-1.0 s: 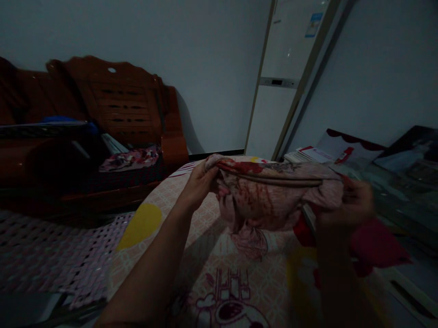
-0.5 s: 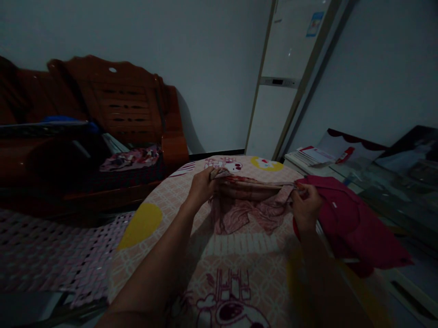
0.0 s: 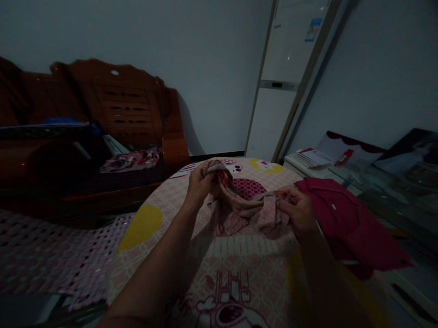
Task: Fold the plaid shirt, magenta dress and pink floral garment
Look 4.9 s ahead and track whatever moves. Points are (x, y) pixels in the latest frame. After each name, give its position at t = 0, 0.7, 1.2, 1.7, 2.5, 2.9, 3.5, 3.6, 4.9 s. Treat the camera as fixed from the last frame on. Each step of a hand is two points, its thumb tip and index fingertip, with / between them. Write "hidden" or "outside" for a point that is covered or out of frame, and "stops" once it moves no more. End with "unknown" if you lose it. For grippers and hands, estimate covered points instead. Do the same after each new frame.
pink floral garment: (244, 210) (243, 216) (267, 211) (258, 205) (237, 213) (240, 168) (239, 192) (239, 193) (244, 196)
right hand: (274, 203)/(275, 196) (268, 215)/(264, 182) (268, 200)/(271, 188) (269, 191)/(269, 190) (300, 189)/(294, 186) unknown

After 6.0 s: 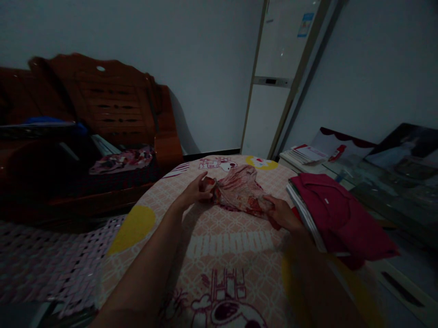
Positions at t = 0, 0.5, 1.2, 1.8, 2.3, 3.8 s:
pink floral garment: (240, 192) (238, 191) (237, 217) (233, 222) (224, 221) (221, 224)
left hand: (210, 195)/(209, 174) (185, 178)/(186, 176) (160, 182)/(155, 197) (204, 187)/(202, 185) unknown
right hand: (264, 209)/(261, 198) (283, 197)/(285, 190) (287, 214)/(289, 219) (259, 211)/(260, 218) (258, 214)/(256, 218) (238, 186)/(237, 191)

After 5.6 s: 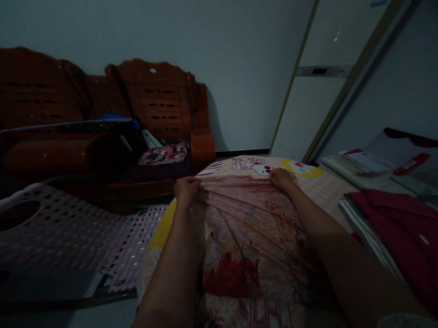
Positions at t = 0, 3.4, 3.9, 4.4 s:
pink floral garment: (252, 237) (256, 228) (252, 220) (264, 222)
right hand: (273, 181)/(269, 180) (306, 180)/(304, 178) (310, 234)/(313, 238) (331, 237)/(340, 242)

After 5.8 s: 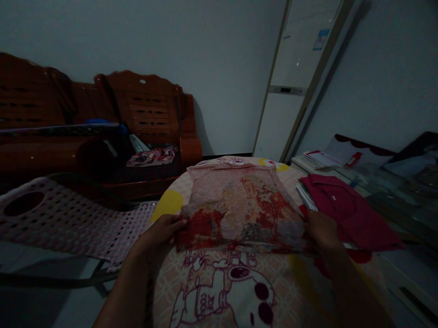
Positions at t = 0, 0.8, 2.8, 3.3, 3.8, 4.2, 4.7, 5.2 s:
right hand: (306, 221)/(307, 221) (311, 231)/(309, 230) (192, 255)/(180, 262) (205, 234)/(197, 233) (286, 207)/(285, 200) (267, 201)/(266, 194) (279, 218)/(275, 207) (281, 224)/(279, 212)

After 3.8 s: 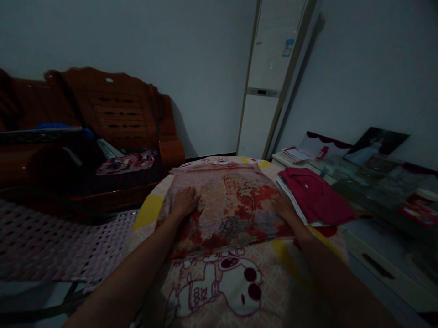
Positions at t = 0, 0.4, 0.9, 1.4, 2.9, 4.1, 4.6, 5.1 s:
pink floral garment: (229, 206) (224, 210) (226, 208) (225, 208) (235, 205) (238, 205) (238, 205) (245, 204)
left hand: (199, 196)/(196, 195) (197, 197)/(195, 191) (197, 196)/(194, 191) (184, 195)/(182, 194) (185, 225)/(182, 236) (184, 177)/(180, 176) unknown
right hand: (269, 200)/(267, 194) (252, 196)/(250, 190) (263, 211)/(259, 201) (265, 216)/(263, 206) (188, 223)/(188, 234) (188, 231)/(194, 237) (191, 230)/(193, 234) (220, 237)/(215, 210)

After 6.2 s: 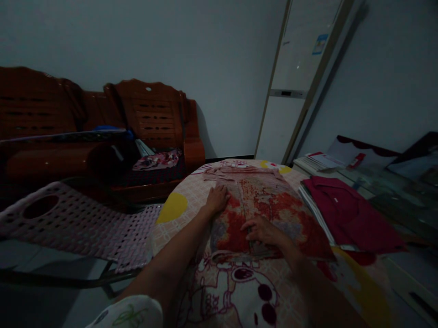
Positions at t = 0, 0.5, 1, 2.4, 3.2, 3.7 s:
pink floral garment: (260, 210) (256, 210) (256, 212) (248, 209) stops
left hand: (231, 196)/(230, 191) (249, 215)/(248, 203) (252, 219)/(251, 205) (272, 232)/(273, 219) (266, 237)/(275, 236) (269, 243)/(277, 241)
right hand: (247, 241)/(241, 233) (297, 212)/(295, 210) (320, 235)/(320, 240) (274, 223)/(273, 227) (264, 181)/(259, 179) (253, 175)/(248, 172)

